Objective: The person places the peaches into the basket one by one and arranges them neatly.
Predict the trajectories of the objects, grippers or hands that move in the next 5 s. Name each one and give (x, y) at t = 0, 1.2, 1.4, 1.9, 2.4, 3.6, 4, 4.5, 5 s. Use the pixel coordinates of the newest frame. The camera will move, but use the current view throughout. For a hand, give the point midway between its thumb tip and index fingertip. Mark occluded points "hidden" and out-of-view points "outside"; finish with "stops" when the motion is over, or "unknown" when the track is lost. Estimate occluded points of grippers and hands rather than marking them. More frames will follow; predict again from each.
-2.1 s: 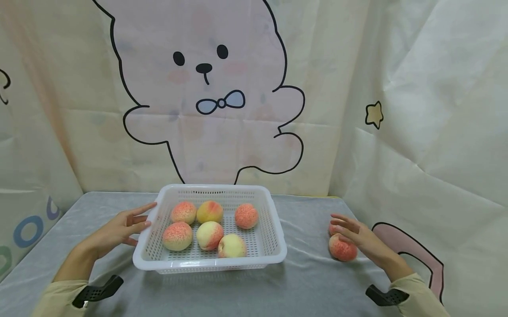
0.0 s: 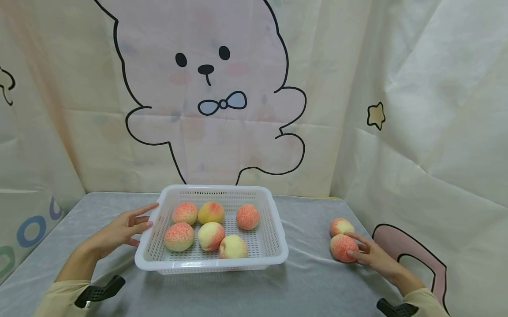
pink speckled peach: (344, 248) (337, 239) (335, 237) (325, 231) (310, 225) (280, 217) (270, 216) (258, 218) (250, 219)
right hand: (352, 246) (346, 236) (342, 233) (333, 228) (318, 221) (285, 214) (274, 213) (260, 214) (252, 217)

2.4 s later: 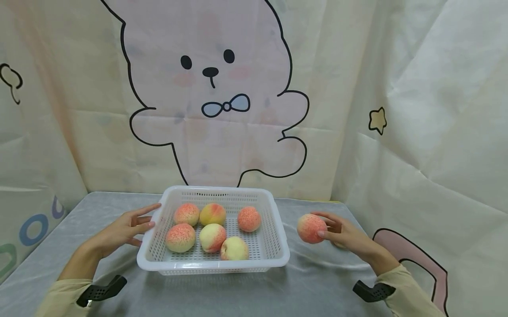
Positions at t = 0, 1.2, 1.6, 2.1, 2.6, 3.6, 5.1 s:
pink speckled peach: (312, 228) (282, 220) (273, 218) (260, 220) (252, 221) (252, 230) (254, 238)
right hand: (319, 224) (286, 217) (276, 215) (261, 216) (254, 219) (252, 227) (269, 208)

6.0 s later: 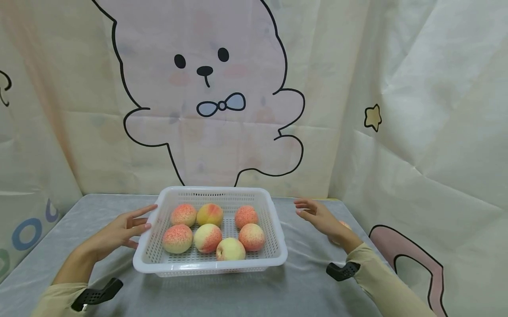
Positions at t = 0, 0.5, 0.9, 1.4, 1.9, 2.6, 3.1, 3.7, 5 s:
pale yellow and pink peach: (341, 233) (341, 233) (341, 233) (341, 233) (341, 233) (341, 233) (339, 233) (339, 233) (318, 219)
right hand: (299, 208) (309, 209) (316, 212) (330, 214) (339, 216) (344, 223) (340, 227) (339, 227) (320, 214)

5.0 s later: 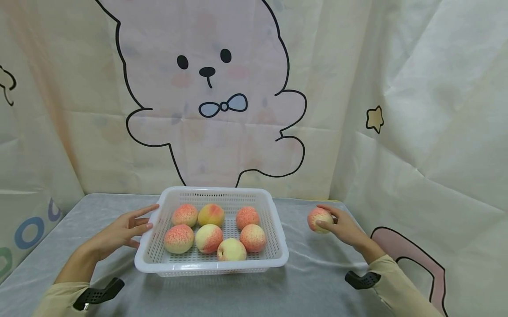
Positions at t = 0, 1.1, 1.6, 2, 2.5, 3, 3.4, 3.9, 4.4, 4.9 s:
pale yellow and pink peach: (320, 220) (298, 215) (286, 212) (277, 210) (265, 210) (251, 210) (239, 220) (235, 222) (231, 223) (231, 224)
right hand: (321, 215) (298, 211) (285, 208) (276, 206) (263, 206) (248, 206) (235, 217) (232, 219) stops

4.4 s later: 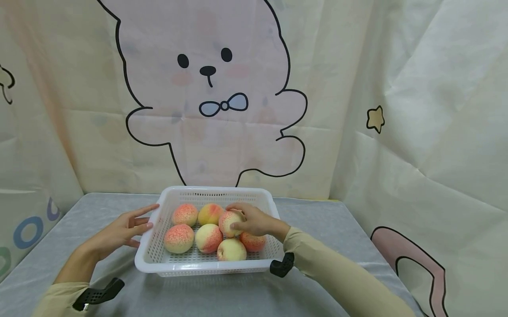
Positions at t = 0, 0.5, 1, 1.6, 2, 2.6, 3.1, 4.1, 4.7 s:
right hand: (230, 219) (231, 222) (231, 222) (235, 216) (241, 209) (249, 204) unknown

